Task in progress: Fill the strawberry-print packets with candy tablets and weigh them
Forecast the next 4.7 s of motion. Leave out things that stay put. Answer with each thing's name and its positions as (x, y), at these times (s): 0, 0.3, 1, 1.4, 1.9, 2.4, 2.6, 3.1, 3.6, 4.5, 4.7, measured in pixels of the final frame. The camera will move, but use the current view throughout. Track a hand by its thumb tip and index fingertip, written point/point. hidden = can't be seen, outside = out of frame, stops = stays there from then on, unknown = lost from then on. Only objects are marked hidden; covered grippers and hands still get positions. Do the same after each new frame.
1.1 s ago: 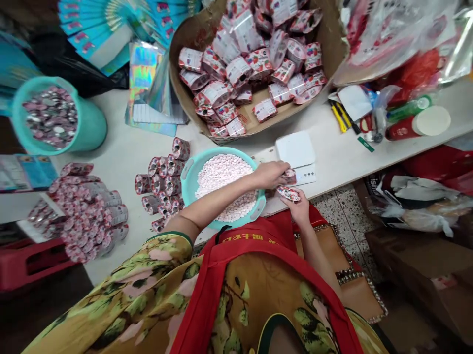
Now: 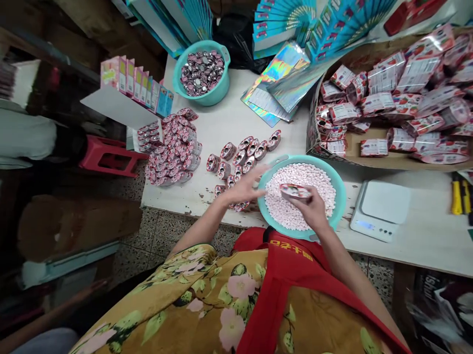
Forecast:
strawberry-print packet: (296, 193) (256, 183) (204, 181) stops
strawberry-print packet: hidden hidden (331, 116) (388, 131) (343, 225) (306, 209) (307, 208) (310, 207) (314, 204) (322, 211) (324, 210)
left hand: (262, 189)/(267, 168) (262, 194)/(265, 176) (207, 182)/(201, 178) (311, 226)/(318, 214) (304, 198)/(301, 196) (315, 189)/(310, 189) (315, 184)/(309, 190) (325, 179)/(315, 189) (330, 177)/(319, 184) (347, 185)/(334, 188) (329, 168)/(321, 175)
right hand: (287, 200)/(297, 191) (258, 193)/(260, 178) (324, 127)/(337, 110) (390, 126)/(393, 122) (338, 223)/(345, 215) (298, 212)/(303, 204) (299, 211)/(304, 203) (303, 208)/(307, 200) (307, 206)/(312, 197) (310, 210)/(317, 202) (314, 213)/(322, 203)

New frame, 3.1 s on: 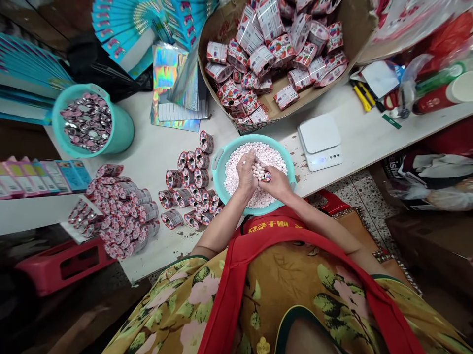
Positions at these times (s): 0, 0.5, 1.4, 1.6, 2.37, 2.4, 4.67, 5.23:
strawberry-print packet: (265, 176) (265, 172) (270, 174) (271, 172) (267, 169) (270, 168) (307, 100) (328, 130)
left hand: (252, 147)/(254, 160) (252, 143)/(253, 155) (262, 142)/(259, 151) (243, 137)/(243, 147) (249, 143)/(249, 150) (246, 143)/(247, 150) (258, 172)/(258, 167) (253, 170)/(254, 168)
right hand: (259, 181)/(259, 172) (260, 177)/(260, 168) (261, 180)/(263, 170) (265, 180)/(267, 167) (264, 175)/(264, 164) (266, 175)/(267, 163) (302, 111)/(309, 91) (322, 133)/(334, 130)

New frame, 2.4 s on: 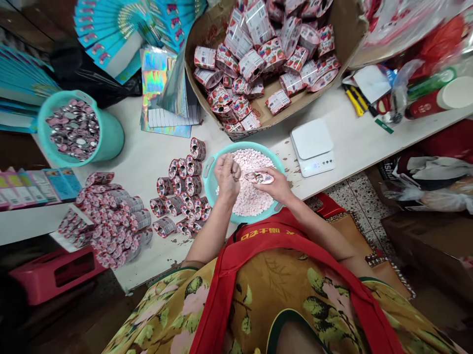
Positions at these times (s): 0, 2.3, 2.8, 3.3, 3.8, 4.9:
strawberry-print packet: (259, 178) (294, 110) (318, 137) (285, 159) (288, 167) (350, 146)
left hand: (232, 155)/(235, 161) (249, 180)/(249, 175) (244, 179)/(245, 176) (252, 161)/(253, 161) unknown
right hand: (254, 186)/(255, 174) (288, 122)/(295, 101) (312, 141)/(324, 137) (282, 158)/(281, 153) (281, 170)/(291, 159) (311, 160)/(311, 151)

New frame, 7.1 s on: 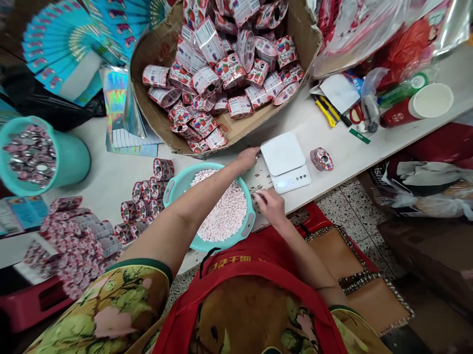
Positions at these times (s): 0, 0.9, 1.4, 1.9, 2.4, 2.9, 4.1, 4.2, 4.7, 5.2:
strawberry-print packet: (321, 159) (321, 159) (256, 200) (221, 208) (277, 160) (280, 155) (281, 155) (279, 154) (225, 197) (214, 200)
left hand: (254, 161)/(260, 155) (241, 175)/(237, 170) (198, 192)/(201, 206) (177, 201)/(194, 215) (216, 198)/(216, 194) (225, 205)/(224, 198) (214, 198)/(212, 194) (212, 196)/(211, 191) (212, 200)/(219, 202) (199, 206)/(211, 198)

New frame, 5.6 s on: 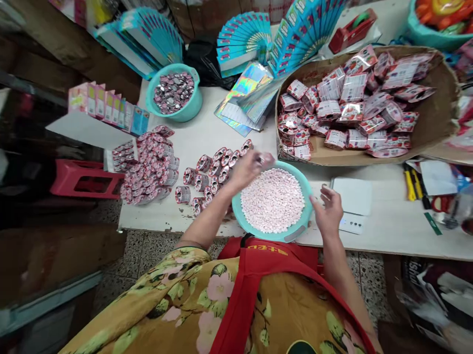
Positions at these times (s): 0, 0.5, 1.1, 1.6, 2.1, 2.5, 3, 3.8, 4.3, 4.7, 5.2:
strawberry-print packet: (265, 160) (236, 142) stops
strawberry-print packet: (302, 152) (302, 152) (319, 150) (334, 202) (294, 213) (281, 210) (279, 204) (285, 203) (287, 205) (294, 204) (331, 195)
left hand: (263, 166)/(262, 156) (239, 145)/(238, 139) (284, 194)/(279, 189) (274, 185)/(277, 190) unknown
right hand: (310, 198)/(321, 188) (313, 152)/(318, 147) (320, 152)/(318, 145) (336, 211)/(342, 201) (300, 217)/(303, 207) (274, 215)/(276, 205) (273, 208)/(277, 198) (279, 206)/(283, 197) (280, 208)/(283, 198) (285, 208)/(290, 197) (328, 198)/(336, 191)

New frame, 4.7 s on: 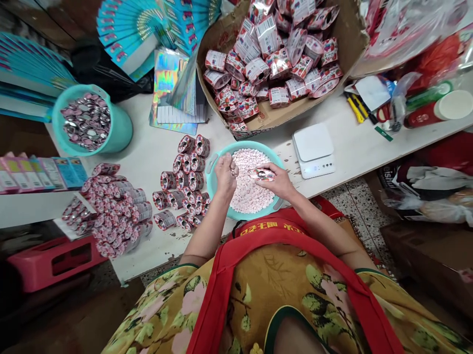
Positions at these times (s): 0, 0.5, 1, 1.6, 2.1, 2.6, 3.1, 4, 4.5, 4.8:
strawberry-print packet: (263, 174) (292, 148) (316, 137) stops
strawberry-print packet: hidden hidden (232, 96) (275, 178) (280, 186) (254, 187) (252, 183) (256, 180) (261, 180) (262, 179)
left hand: (232, 152)/(231, 163) (257, 171)/(254, 166) (241, 116)/(242, 106) (266, 169)/(267, 164) (262, 177)/(258, 177) (233, 168)/(238, 173) (239, 160)/(239, 169) (247, 154)/(247, 163) (247, 151)/(250, 161) (246, 147)/(249, 157)
right hand: (257, 181)/(258, 169) (290, 153)/(295, 142) (320, 140)/(337, 129) (269, 185)/(273, 174) (277, 192)/(281, 181) (251, 194)/(249, 184) (248, 188)/(249, 179) (252, 186)/(252, 176) stops

